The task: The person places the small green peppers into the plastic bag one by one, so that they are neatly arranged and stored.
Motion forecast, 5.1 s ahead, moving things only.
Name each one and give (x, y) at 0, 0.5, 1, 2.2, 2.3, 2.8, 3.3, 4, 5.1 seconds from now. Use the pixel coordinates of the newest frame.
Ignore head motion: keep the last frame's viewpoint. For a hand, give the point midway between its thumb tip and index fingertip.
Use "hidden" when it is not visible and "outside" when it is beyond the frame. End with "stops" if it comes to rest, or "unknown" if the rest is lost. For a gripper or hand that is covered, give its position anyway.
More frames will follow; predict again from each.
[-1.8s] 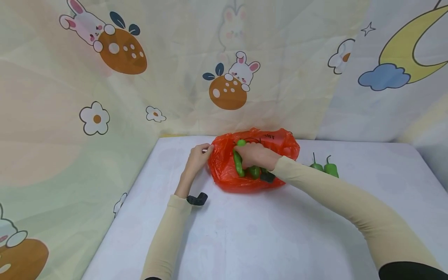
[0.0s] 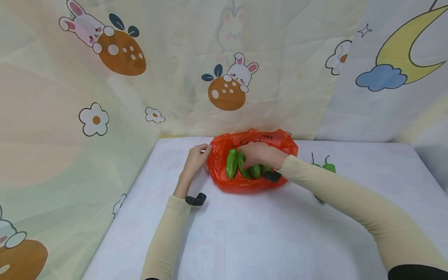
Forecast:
small green pepper: (330, 170) (330, 170) (330, 170) (330, 170) (330, 170) (330, 170) (330, 170) (330, 170) (332, 181)
right hand: (241, 161) (245, 161) (253, 161) (281, 159) (284, 159) (298, 162) (317, 167) (330, 178) (330, 186)

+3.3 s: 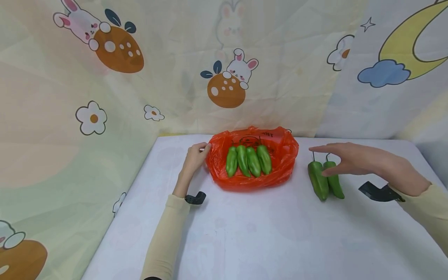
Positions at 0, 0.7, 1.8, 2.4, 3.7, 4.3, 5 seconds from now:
small green pepper: (334, 180) (334, 180) (334, 178) (332, 178) (337, 176) (339, 177) (340, 174)
right hand: (318, 165) (331, 176) (331, 184) (331, 184) (338, 181) (338, 182) (339, 178)

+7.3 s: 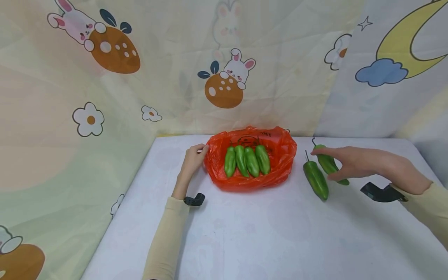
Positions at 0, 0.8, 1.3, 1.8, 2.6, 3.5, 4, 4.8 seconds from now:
small green pepper: (329, 164) (311, 153) (298, 153) (288, 152) (270, 160) (261, 155) stops
right hand: (321, 170) (304, 156) (291, 156) (281, 155) (263, 161) (257, 158) (253, 159) (253, 159)

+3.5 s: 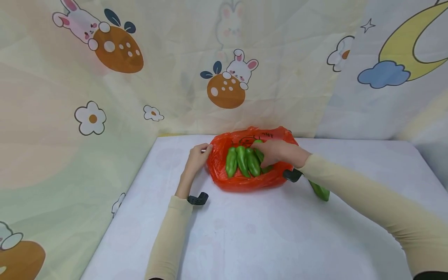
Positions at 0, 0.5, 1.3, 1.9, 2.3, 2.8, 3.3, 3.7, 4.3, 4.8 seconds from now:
right hand: (258, 158) (255, 159) (255, 159) (257, 157) (258, 156) (263, 156) (269, 155) (277, 155) (292, 156) (305, 164)

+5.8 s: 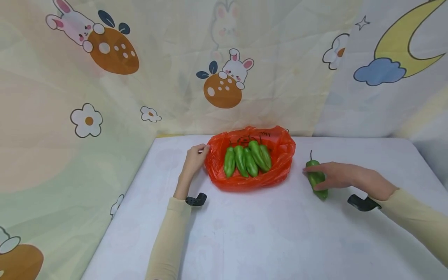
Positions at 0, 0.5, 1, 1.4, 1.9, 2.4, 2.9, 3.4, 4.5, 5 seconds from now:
small green pepper: (316, 179) (318, 178) (319, 177) (320, 176) (324, 172) (324, 168) (324, 165) (316, 160) (264, 164) (254, 160)
right hand: (312, 183) (312, 186) (316, 184) (317, 183) (318, 179) (318, 174) (316, 171) (308, 166) (263, 166) (255, 165)

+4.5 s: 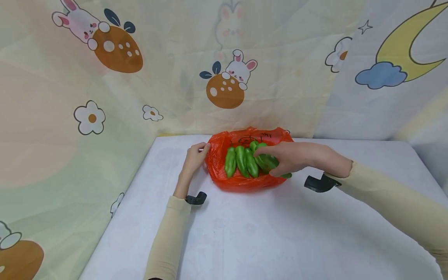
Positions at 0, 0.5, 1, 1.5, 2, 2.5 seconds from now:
small green pepper: (270, 162) (259, 159) (253, 156) (249, 153) stops
right hand: (265, 167) (257, 165) (253, 165) (245, 160) (243, 155) (243, 155)

